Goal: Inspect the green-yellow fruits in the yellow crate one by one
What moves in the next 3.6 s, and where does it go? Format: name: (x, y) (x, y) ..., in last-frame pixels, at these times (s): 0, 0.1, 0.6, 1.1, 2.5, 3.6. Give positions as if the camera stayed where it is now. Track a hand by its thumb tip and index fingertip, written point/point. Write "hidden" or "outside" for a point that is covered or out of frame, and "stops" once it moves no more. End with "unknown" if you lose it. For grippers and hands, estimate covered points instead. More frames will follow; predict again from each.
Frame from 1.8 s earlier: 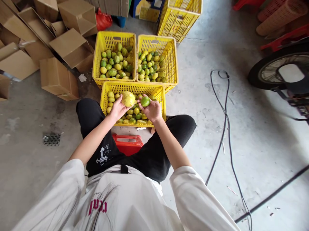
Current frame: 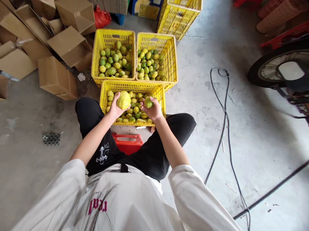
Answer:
large yellow lemon: (124, 100) (122, 100) (119, 94) (120, 98) (125, 100) (126, 102)
left hand: (119, 90)/(126, 94) (119, 91)/(125, 94) (112, 89)/(119, 86) (116, 89)/(122, 92) (121, 91)/(124, 92) (122, 93)/(126, 93)

